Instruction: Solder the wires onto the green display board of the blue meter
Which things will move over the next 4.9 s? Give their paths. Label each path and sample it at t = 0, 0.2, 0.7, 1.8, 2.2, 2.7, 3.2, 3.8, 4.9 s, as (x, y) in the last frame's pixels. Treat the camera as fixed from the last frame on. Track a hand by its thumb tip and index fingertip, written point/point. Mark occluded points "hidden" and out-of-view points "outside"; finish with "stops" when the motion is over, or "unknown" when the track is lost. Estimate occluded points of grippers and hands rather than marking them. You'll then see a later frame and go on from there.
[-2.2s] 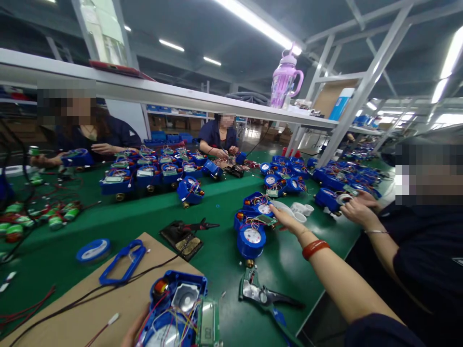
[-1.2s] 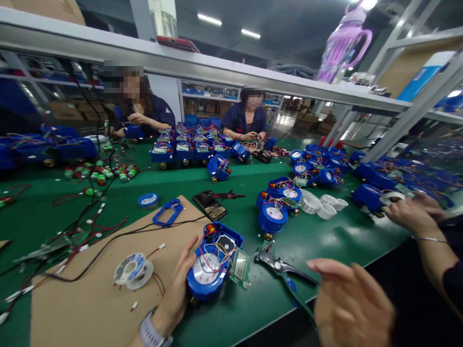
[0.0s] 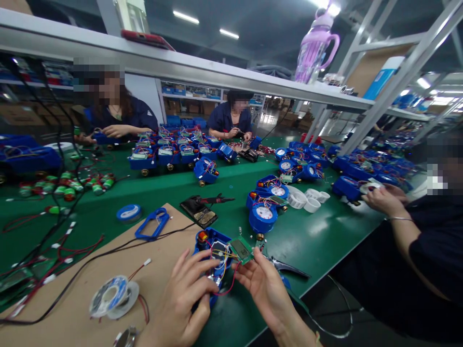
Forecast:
blue meter with green display board: (212, 262) (211, 263) (203, 270) (201, 273) (203, 272) (203, 273) (204, 271) (203, 272) (206, 275)
left hand: (201, 292)/(215, 290) (201, 289)/(214, 277) (186, 266)/(186, 249) (189, 275)/(188, 254) (189, 274)/(187, 254) (191, 274)/(187, 255) (188, 273)/(188, 255) (189, 273)/(186, 254) (188, 269)/(186, 254)
right hand: (255, 248)/(245, 252) (252, 255)/(247, 256) (248, 257)/(242, 253) (247, 247)/(242, 247) (247, 247)/(241, 246) (248, 247)/(242, 248) (247, 248)/(241, 247) (247, 247)/(240, 247) (241, 260)/(238, 248)

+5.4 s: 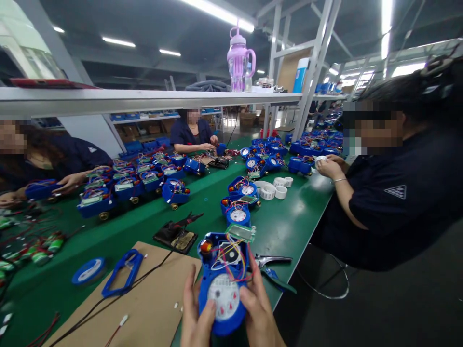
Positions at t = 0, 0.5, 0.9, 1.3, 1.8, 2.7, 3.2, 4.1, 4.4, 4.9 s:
blue meter with green display board: (224, 281) (301, 214) (293, 202) (281, 195) stops
blue meter with green display board: (236, 213) (236, 213) (236, 216) (237, 223) stops
left hand: (219, 286)/(197, 262) (229, 220)/(221, 219) (234, 216)/(224, 214) (233, 224)/(224, 219) (232, 224)/(224, 219) (232, 226)/(228, 219) stops
right hand: (246, 285)/(247, 250) (310, 213)/(310, 211) (303, 197)/(302, 199) (269, 202)/(264, 209) (256, 200)/(253, 207) (258, 213)/(257, 211) stops

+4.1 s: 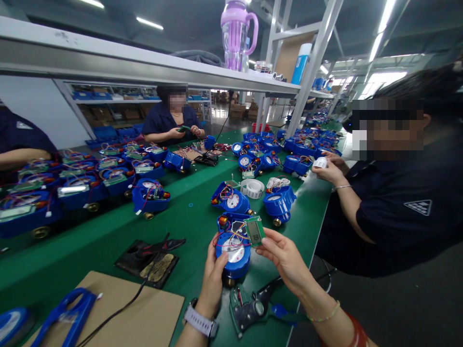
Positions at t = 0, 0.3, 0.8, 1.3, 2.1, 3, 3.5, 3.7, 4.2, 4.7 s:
blue meter with green display board: (234, 249) (233, 249) (233, 249) (233, 249) (234, 250) (258, 242) (259, 238) (259, 230) (263, 235) (269, 242)
blue meter with green display board: (231, 200) (231, 200) (231, 200) (231, 200) (231, 200) (231, 200) (230, 197) (235, 177) (269, 221) (214, 326)
left hand: (223, 249)/(218, 234) (224, 248)/(219, 234) (223, 248)/(219, 234) (223, 249)/(218, 234) (225, 249)/(220, 234) (246, 239)/(239, 226) (259, 256)/(244, 226) (260, 244)/(244, 219) (242, 243)/(232, 215) outside/(208, 310)
right hand: (261, 238)/(257, 230) (260, 238)/(257, 230) (261, 238)/(257, 230) (261, 237)/(257, 229) (262, 239)/(258, 231) (247, 188)/(247, 189) (234, 194)/(235, 198) (239, 178)/(239, 180) (271, 219)/(258, 208) outside/(291, 260)

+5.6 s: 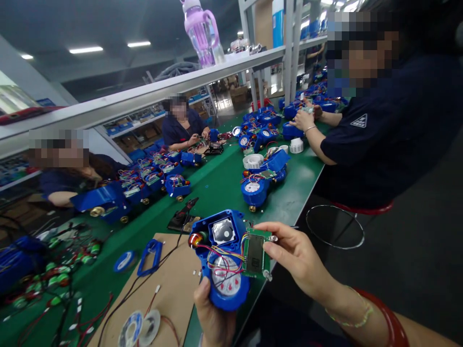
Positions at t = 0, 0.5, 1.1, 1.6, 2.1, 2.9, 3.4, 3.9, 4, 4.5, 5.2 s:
blue meter with green display board: (224, 257) (228, 259) (229, 260) (228, 262) (228, 263) (228, 264) (228, 264) (227, 266) stops
left hand: (206, 276)/(219, 267) (206, 275)/(215, 256) (207, 276)/(217, 256) (205, 278)/(217, 264) (207, 278)/(215, 266) (207, 278)/(216, 266) (205, 281)/(213, 267) (206, 280)/(216, 268) stops

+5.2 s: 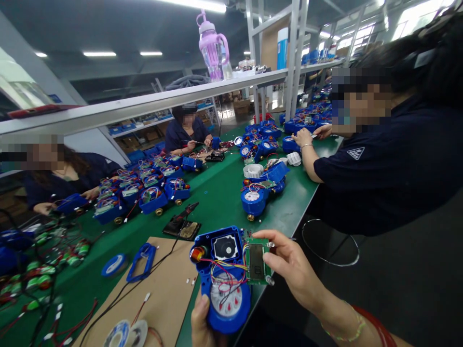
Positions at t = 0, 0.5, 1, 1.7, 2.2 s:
blue meter with green display board: (225, 278) (223, 283) (221, 283) (219, 281) (215, 278)
left hand: (206, 292)/(212, 273) (203, 305)/(212, 276) (202, 305)/(208, 275) (200, 299)/(207, 278) (196, 295)/(204, 289)
right hand: (260, 251)/(252, 237) (254, 268)/(249, 251) (250, 263)/(250, 247) (257, 245)/(251, 241) (260, 240)/(248, 236)

